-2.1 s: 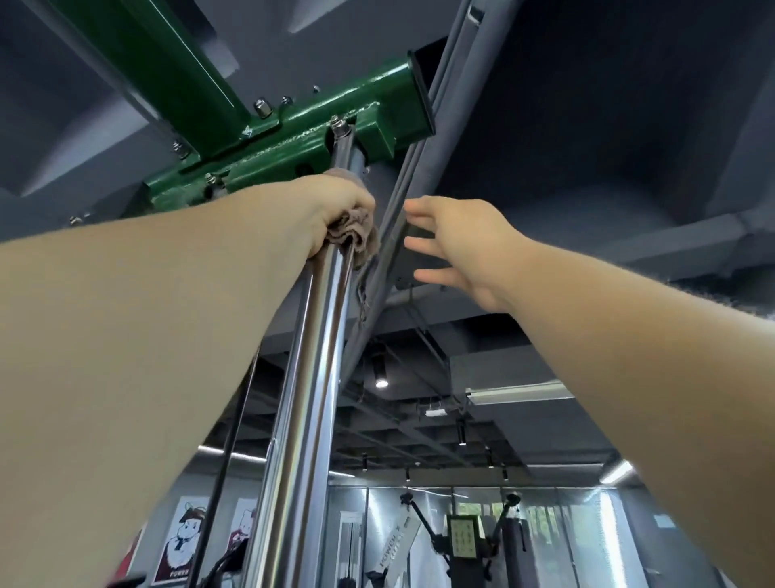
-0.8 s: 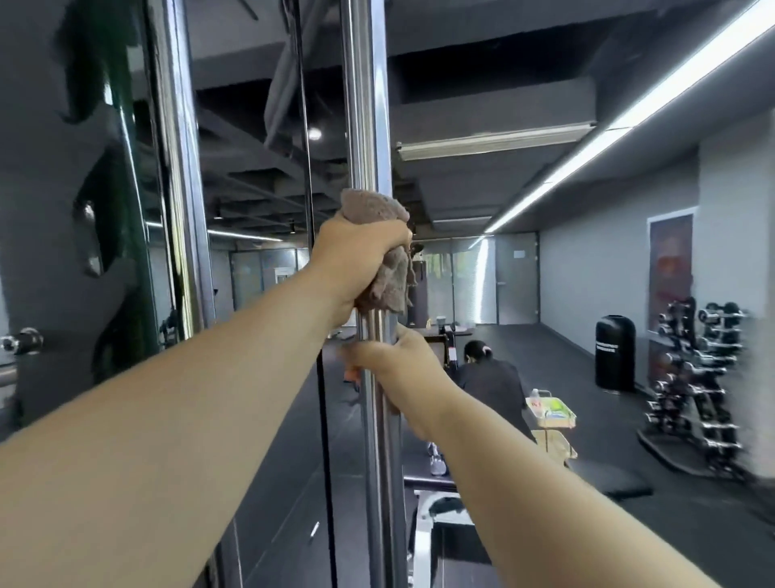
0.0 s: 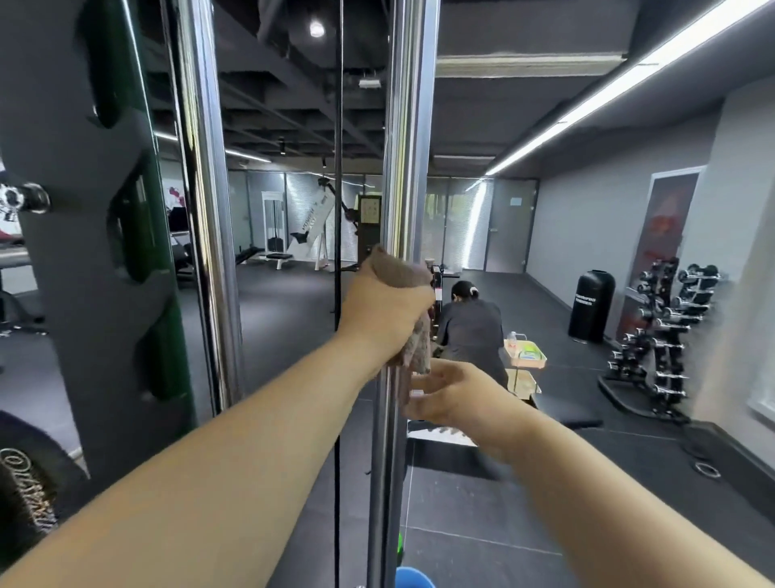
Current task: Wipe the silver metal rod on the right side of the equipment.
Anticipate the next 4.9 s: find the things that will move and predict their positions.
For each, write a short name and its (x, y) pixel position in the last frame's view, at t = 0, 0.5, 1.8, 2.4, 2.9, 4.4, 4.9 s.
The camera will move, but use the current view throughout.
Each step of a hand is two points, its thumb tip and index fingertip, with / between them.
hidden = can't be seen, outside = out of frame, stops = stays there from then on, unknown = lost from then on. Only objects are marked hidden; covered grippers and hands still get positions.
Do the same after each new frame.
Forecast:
gray-brown cleaning cloth: (409, 303) (392, 310) (380, 306) (384, 282) (391, 262) (371, 556) (376, 567)
left hand: (425, 294)/(419, 294) (357, 304)/(395, 295) (344, 298)/(357, 303) (341, 340)/(355, 320) (343, 360)/(347, 355) (326, 555)/(344, 552) outside/(349, 577)
right hand: (402, 412)/(383, 379) (383, 301)/(382, 296) (365, 320)/(394, 300) (367, 293)/(392, 272) (370, 277)/(378, 274) (357, 539)/(368, 549) (356, 564)/(372, 550)

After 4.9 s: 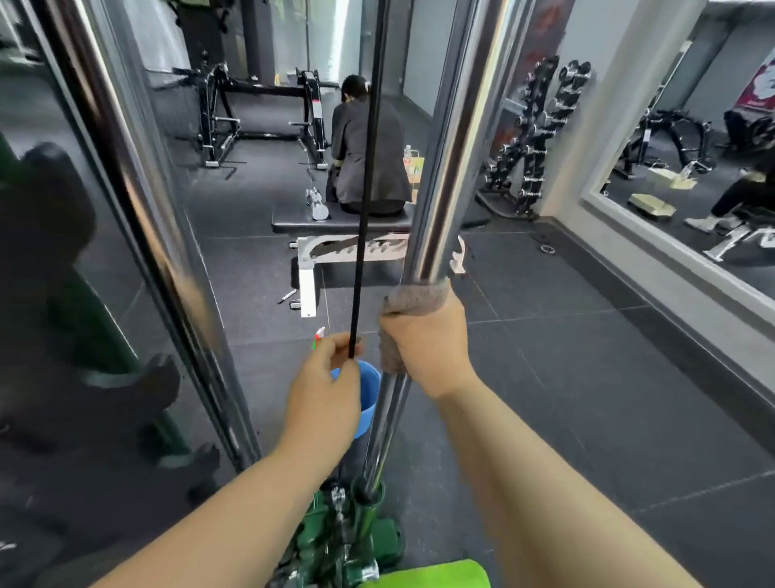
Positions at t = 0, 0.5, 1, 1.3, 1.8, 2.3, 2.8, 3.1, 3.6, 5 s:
gray-brown cleaning cloth: (409, 309) (392, 389) (387, 402) (379, 434) (369, 470) (373, 495) (372, 480) (372, 477) (366, 479) (372, 428)
left hand: (344, 357)/(365, 336) (333, 418)/(354, 388) (334, 452)/(349, 423) (332, 489)/(339, 489) (352, 497)/(362, 499) (356, 485)/(362, 487) (383, 483)/(356, 463) (383, 477)/(371, 471) (381, 475)/(353, 472) (386, 429)/(376, 423)
right hand: (381, 314)/(400, 294) (371, 387)/(386, 378) (365, 404)/(379, 394) (360, 436)/(369, 424) (353, 483)/(359, 468) (372, 498)/(365, 477) (392, 479)/(391, 467) (381, 498)/(372, 475) (378, 502)/(372, 470) (368, 493)/(376, 466)

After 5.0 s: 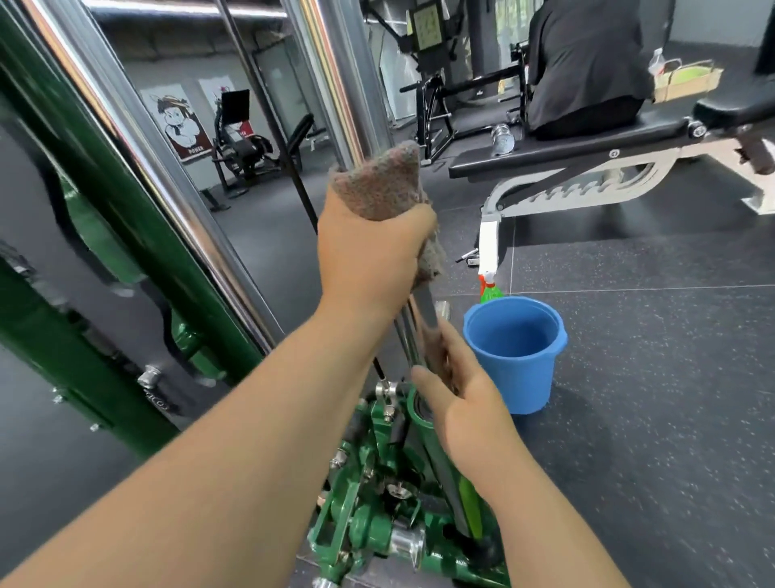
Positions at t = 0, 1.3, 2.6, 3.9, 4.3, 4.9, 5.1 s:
gray-brown cleaning cloth: (387, 196) (337, 27) (426, 421) (464, 408) (447, 421) (413, 374) (435, 399)
left hand: (426, 212)/(399, 192) (401, 39)/(360, 18) (426, 468)/(447, 407) (438, 436)/(425, 384) (413, 437)/(419, 378) (442, 421)/(391, 372) (441, 422)/(394, 373)
right hand: (405, 365)/(420, 311) (387, 349)/(395, 308) (419, 430)/(423, 437) (480, 413)/(459, 396) (467, 452)/(439, 431) (454, 377)/(425, 381) (466, 388)/(435, 372)

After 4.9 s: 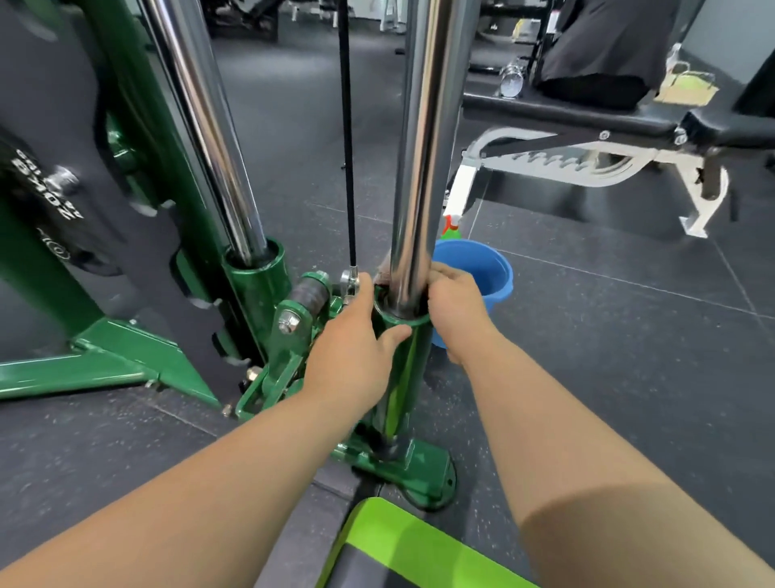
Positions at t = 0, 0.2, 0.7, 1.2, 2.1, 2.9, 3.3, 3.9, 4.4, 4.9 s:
gray-brown cleaning cloth: (384, 272) (398, 301) (430, 369) (426, 372) (424, 397) (422, 394) (406, 427) (427, 367) (426, 386) hidden
left hand: (404, 320)/(363, 262) (404, 321)/(365, 265) (398, 319)/(377, 269) (396, 323)/(381, 274) (391, 325)/(387, 276) (410, 314)/(385, 279) (396, 307)/(391, 288) (384, 307)/(393, 293) (386, 308)/(388, 283) (393, 310)/(395, 279)
right hand: (423, 285)/(395, 280) (435, 296)/(407, 274) (440, 340)/(428, 355) (447, 343)/(409, 353) (424, 392)/(403, 396) (430, 381)/(416, 378) (418, 406)/(402, 399) (425, 346)/(405, 347) (415, 322)/(393, 335) (402, 318)/(386, 341)

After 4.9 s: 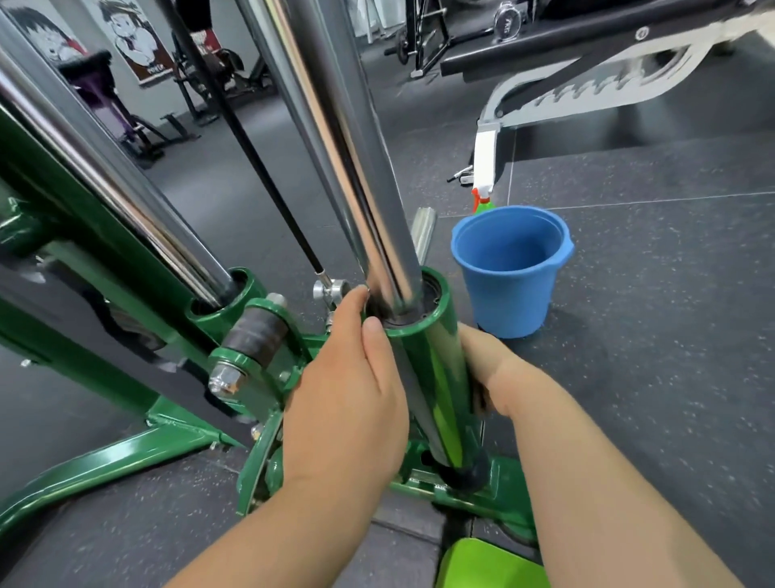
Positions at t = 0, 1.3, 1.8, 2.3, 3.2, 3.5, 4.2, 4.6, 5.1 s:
gray-brown cleaning cloth: hidden (449, 396) (416, 344) (440, 470) (438, 396) (416, 354) (407, 341) (406, 362) (403, 418)
left hand: (375, 320)/(379, 275) (374, 327)/(375, 281) (366, 362)/(382, 302) (370, 374)/(385, 298) (376, 379)/(391, 299) (409, 470)/(400, 368) (372, 358)/(339, 316) (361, 371)/(369, 341) (385, 416)/(391, 403)
right hand: (425, 321)/(416, 354) (445, 390)/(465, 353) (421, 353)/(437, 329) (457, 458)/(466, 450) (409, 412)/(406, 408) (432, 349)/(435, 347) (388, 242)/(382, 231) (381, 287)/(374, 264) (401, 290)/(391, 267)

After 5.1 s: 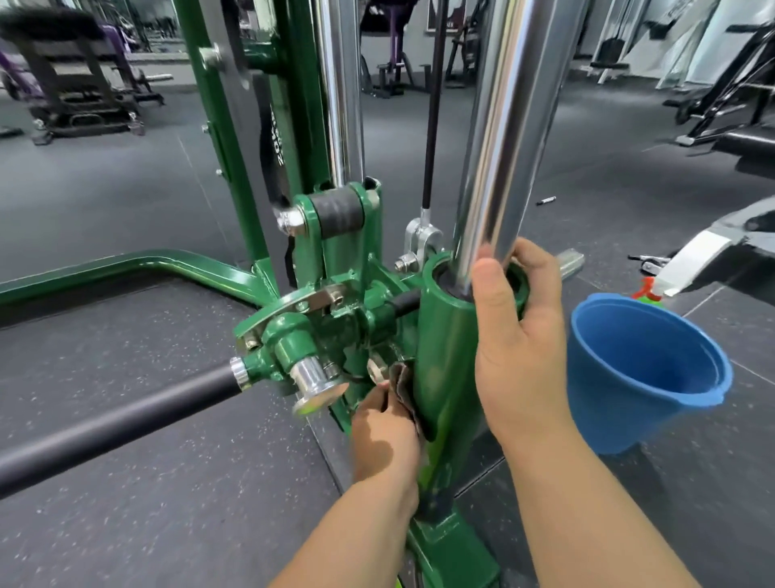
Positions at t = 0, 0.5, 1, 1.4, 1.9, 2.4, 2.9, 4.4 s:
gray-brown cleaning cloth: (406, 394) (407, 433) (414, 408) (437, 306) (424, 397) (553, 400) hidden (518, 303)
left hand: (393, 380)/(405, 374) (405, 418)/(436, 417) (393, 374)/(408, 382) (421, 291)/(439, 280) (408, 365)/(425, 354) (475, 398)/(447, 371) (508, 401)/(439, 365) (453, 280)/(443, 251)
right hand: (477, 258)/(488, 241) (497, 375)/(465, 370) (503, 353)/(454, 353) (522, 311)/(464, 304) (525, 367)/(493, 381) (553, 401)/(554, 370) (484, 379)/(451, 397) (510, 284)/(462, 303)

